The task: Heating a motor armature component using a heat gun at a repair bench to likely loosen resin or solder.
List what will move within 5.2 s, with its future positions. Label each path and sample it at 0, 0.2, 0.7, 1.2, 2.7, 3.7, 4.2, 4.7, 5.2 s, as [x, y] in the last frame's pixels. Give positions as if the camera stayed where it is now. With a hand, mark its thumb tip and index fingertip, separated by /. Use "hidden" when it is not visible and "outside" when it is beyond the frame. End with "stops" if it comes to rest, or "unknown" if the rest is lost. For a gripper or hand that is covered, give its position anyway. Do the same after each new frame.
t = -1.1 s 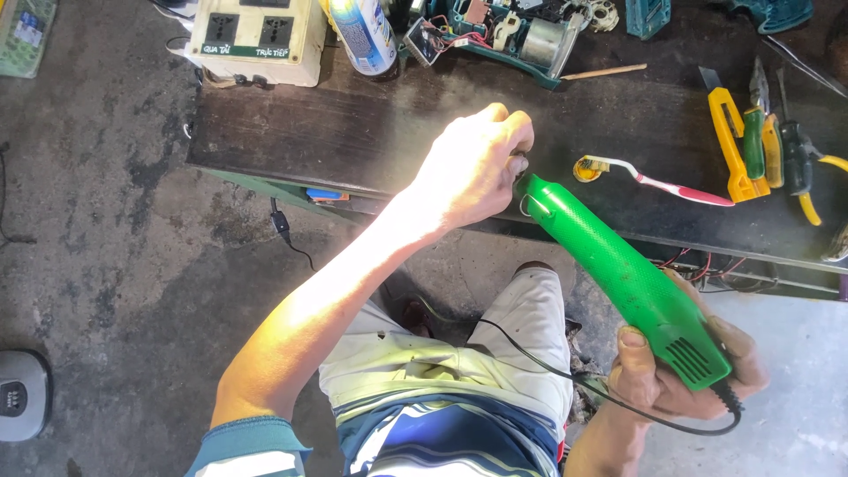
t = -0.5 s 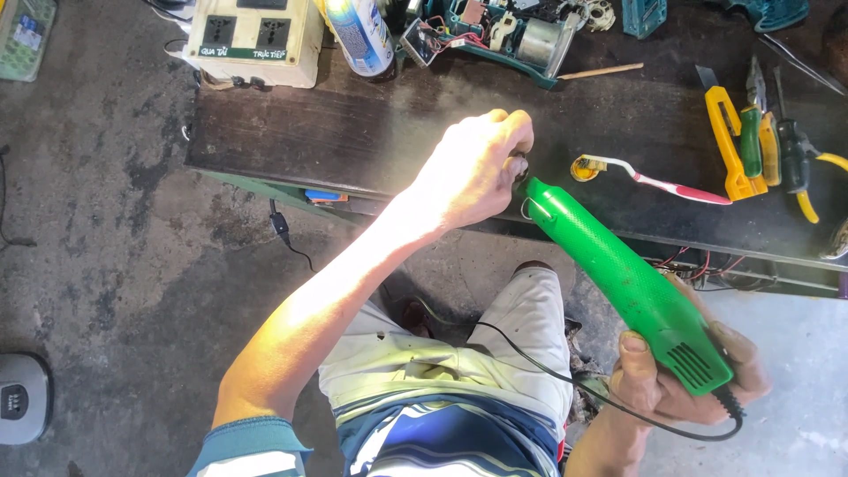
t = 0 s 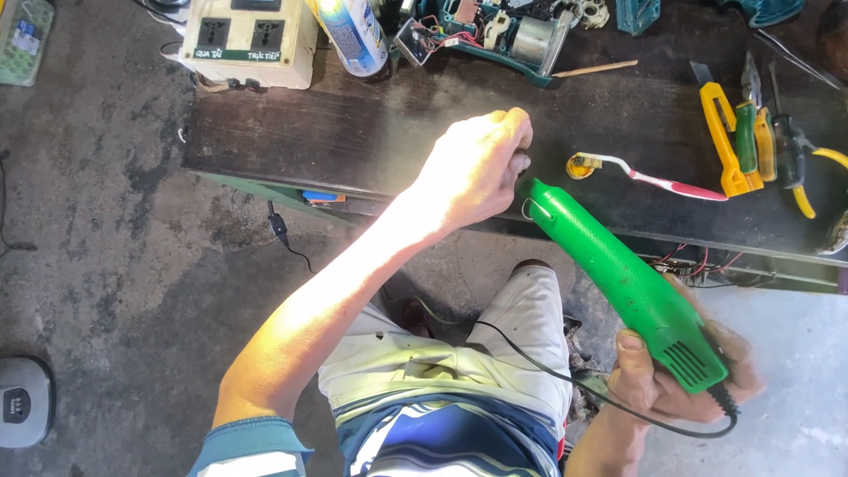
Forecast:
green heat gun: [620, 277] [621, 282] [587, 262] [556, 253] [540, 261] [548, 257] [550, 243] [545, 241] [541, 226]
motor armature with copper windings: [519, 163] [520, 160] [482, 168] [459, 169] [437, 182] [443, 172] [438, 157] [437, 152] [432, 136]
left hand: [510, 161]/[511, 154] [511, 158]/[511, 151] [447, 157]/[456, 148] [423, 159]/[429, 151] [417, 203]/[414, 193] [416, 185]/[413, 177] [408, 179]/[405, 165] [402, 165]/[403, 159] [406, 160]/[401, 138]
right hand: [632, 327]/[717, 334] [634, 334]/[715, 345] [625, 304]/[665, 302] [589, 291]/[624, 286] [562, 310]/[573, 306] [575, 307]/[584, 315] [570, 290]/[610, 283] [557, 288]/[605, 277] [551, 274]/[609, 267]

